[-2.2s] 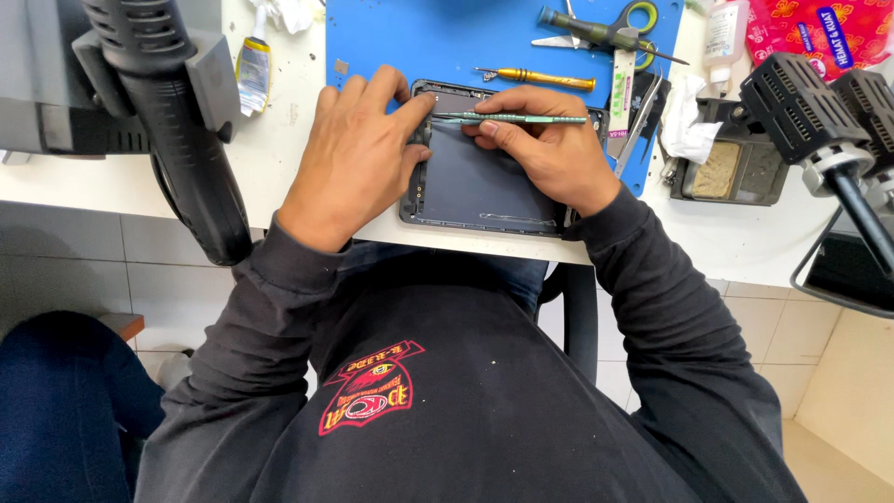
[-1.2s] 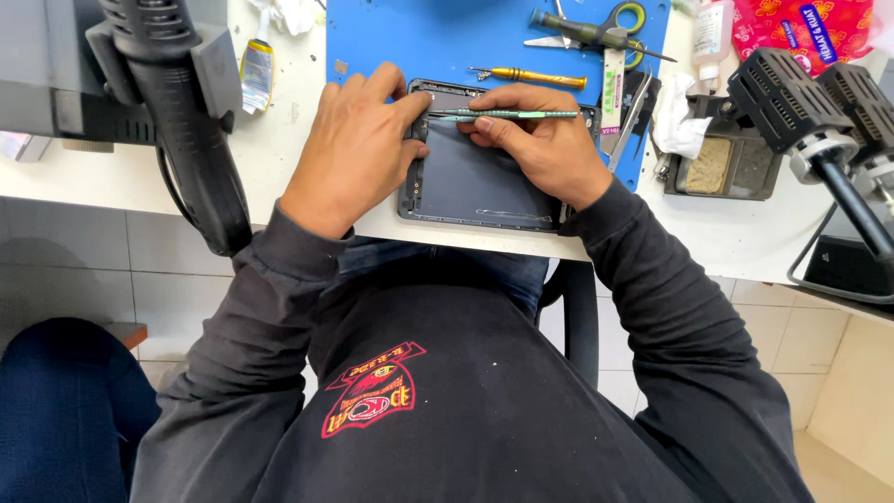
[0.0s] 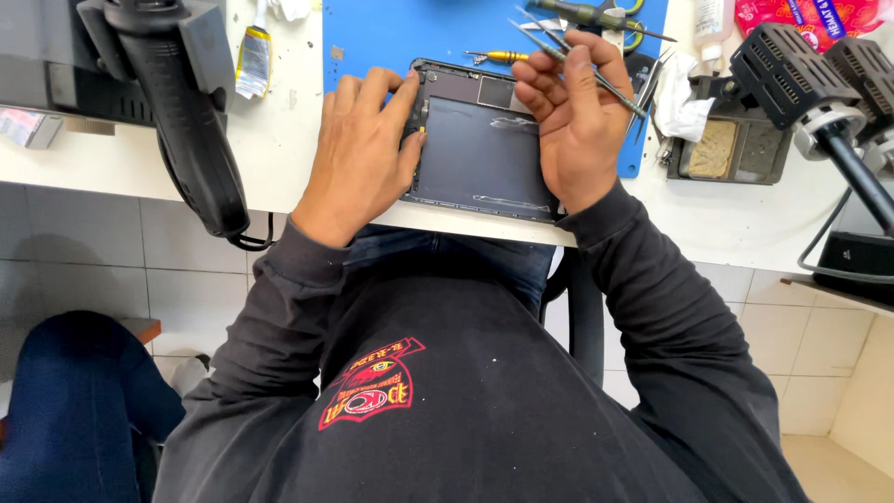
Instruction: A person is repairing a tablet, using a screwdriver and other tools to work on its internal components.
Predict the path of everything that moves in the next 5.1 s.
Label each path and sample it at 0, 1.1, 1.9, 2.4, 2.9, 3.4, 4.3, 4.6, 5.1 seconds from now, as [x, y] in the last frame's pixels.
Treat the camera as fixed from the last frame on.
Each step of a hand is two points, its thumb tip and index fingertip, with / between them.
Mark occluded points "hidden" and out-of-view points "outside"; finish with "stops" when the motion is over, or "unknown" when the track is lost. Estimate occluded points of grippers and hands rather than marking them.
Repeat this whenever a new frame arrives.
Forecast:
green metal tweezers: [584, 67] [484, 99] stops
left hand: [417, 135]/[418, 82] [410, 116]/[409, 91] [414, 113]/[411, 94] [407, 110]/[410, 96] [412, 115]/[416, 85] [410, 92]/[406, 97] [405, 119]/[396, 102] [399, 117]/[399, 100] [394, 117]/[398, 103]
right hand: [580, 61]/[567, 43] [491, 101]/[432, 94] [478, 97]/[434, 82] [479, 99]/[437, 85] stops

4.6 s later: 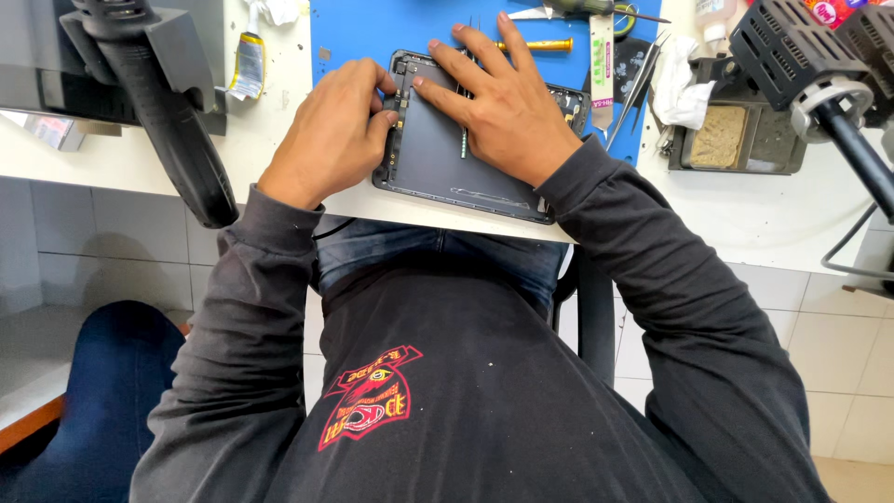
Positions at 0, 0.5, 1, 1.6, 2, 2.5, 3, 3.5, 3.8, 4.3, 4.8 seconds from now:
green metal tweezers: [468, 91] [468, 90] [467, 89] [466, 89] [468, 92] [467, 92] [467, 91] [467, 93] [467, 90] [417, 70] [396, 14]
left hand: [388, 114]/[388, 98] [383, 115]/[387, 101] [384, 125]/[386, 104] [391, 126]/[392, 99] [389, 130]/[394, 121] [399, 116]/[399, 107] [409, 100]/[398, 102] [385, 92]/[390, 79] [365, 102]/[377, 80] [384, 137]/[384, 127] [391, 141]/[385, 128]
right hand: [469, 100]/[419, 81] [473, 99]/[416, 81] [469, 98]/[416, 82] [461, 100]/[418, 84] [467, 99]/[419, 84] [469, 98]/[421, 82] [461, 94]/[418, 82] [464, 97]/[419, 84] [476, 89]/[420, 79] [394, 65]/[387, 48] [429, 25]/[414, 15]

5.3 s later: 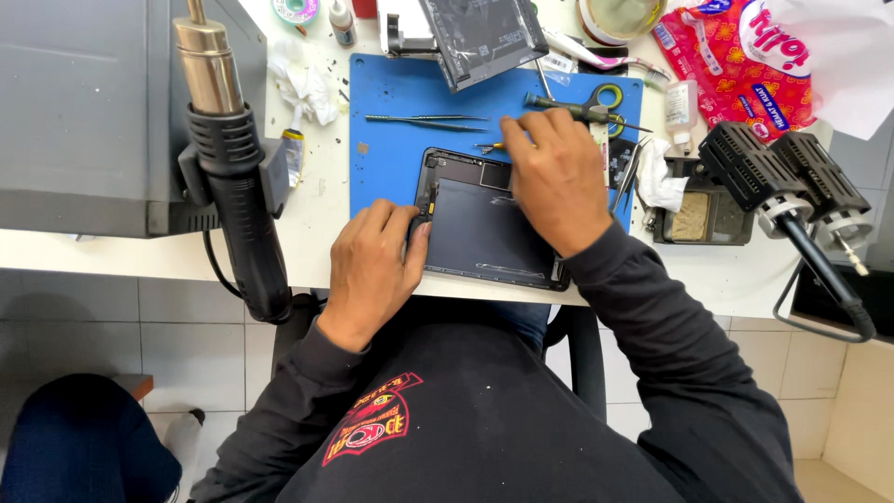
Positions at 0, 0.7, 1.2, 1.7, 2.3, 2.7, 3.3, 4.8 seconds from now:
opened tablet: [499, 218] [499, 218] [499, 218] [489, 218] [496, 218] [489, 210] [496, 189] [496, 189]
gold precision screwdriver: [528, 145] [536, 139] [489, 199] [497, 195] [655, 122] [643, 129] [493, 194] [416, 230]
left hand: [425, 227]/[417, 217] [409, 222]/[410, 210] [439, 204]/[442, 204] [427, 273]/[406, 221] [459, 277]/[436, 244] [452, 263]/[432, 274] [436, 251]/[409, 220] [426, 253]/[411, 227]
right hand: [523, 139]/[504, 124] [549, 141]/[548, 138] [506, 203]/[499, 200] [498, 190]/[504, 188] [702, 107]/[693, 101] [679, 110]/[671, 102] [480, 197]/[495, 159] [418, 225]/[416, 227]

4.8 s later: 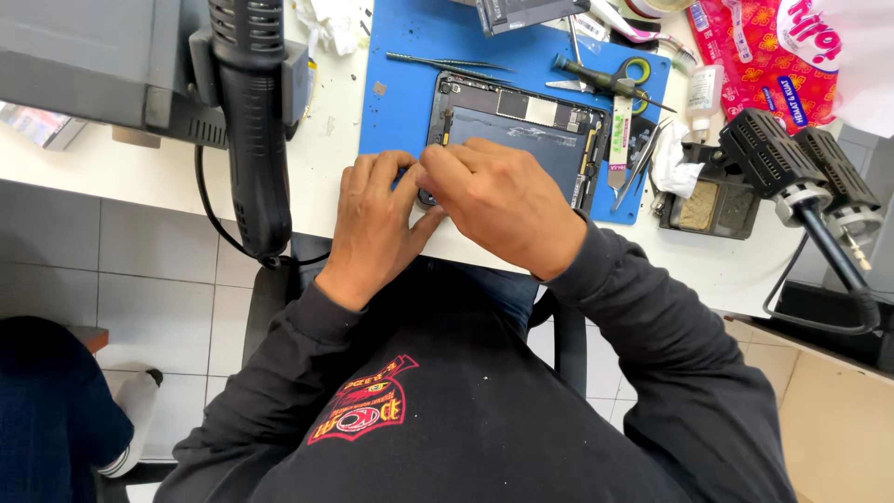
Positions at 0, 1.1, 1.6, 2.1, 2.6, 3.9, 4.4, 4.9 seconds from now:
gold precision screwdriver: [433, 179] [437, 178] [439, 185] [441, 187] [439, 186] [449, 170] [456, 167] [465, 156]
left hand: [434, 211]/[424, 180] [442, 184]/[440, 187] [444, 187]/[431, 191] [439, 183]/[430, 198] [440, 186]/[437, 191] [445, 207]/[433, 166] stops
right hand: [437, 173]/[436, 174] [436, 184]/[435, 170] [444, 196]/[435, 170] [444, 189]/[439, 170] [438, 184]/[428, 177] [457, 176]/[442, 153] [449, 177]/[445, 135] [458, 171]/[466, 120]

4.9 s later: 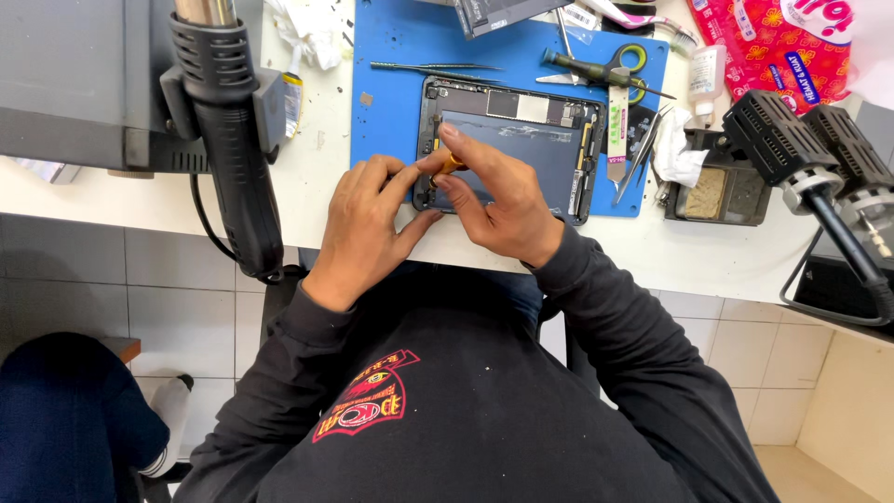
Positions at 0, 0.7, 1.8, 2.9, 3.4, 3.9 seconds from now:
opened tablet: [508, 149] [508, 149] [508, 149] [499, 163] [492, 172] [497, 175]
gold precision screwdriver: [447, 163] [489, 125] [527, 112] [548, 63] [507, 60] [517, 69]
left hand: [437, 210]/[423, 173] [426, 187]/[422, 182] [362, 87]/[367, 84] [429, 185]/[410, 146] [421, 193]/[409, 154] [439, 182]/[425, 143]
right hand: [443, 178]/[443, 128] [494, 112]/[524, 55] [530, 104]/[577, 41] [561, 75]/[540, 53] [529, 76]/[512, 64] [524, 90]/[519, 73]

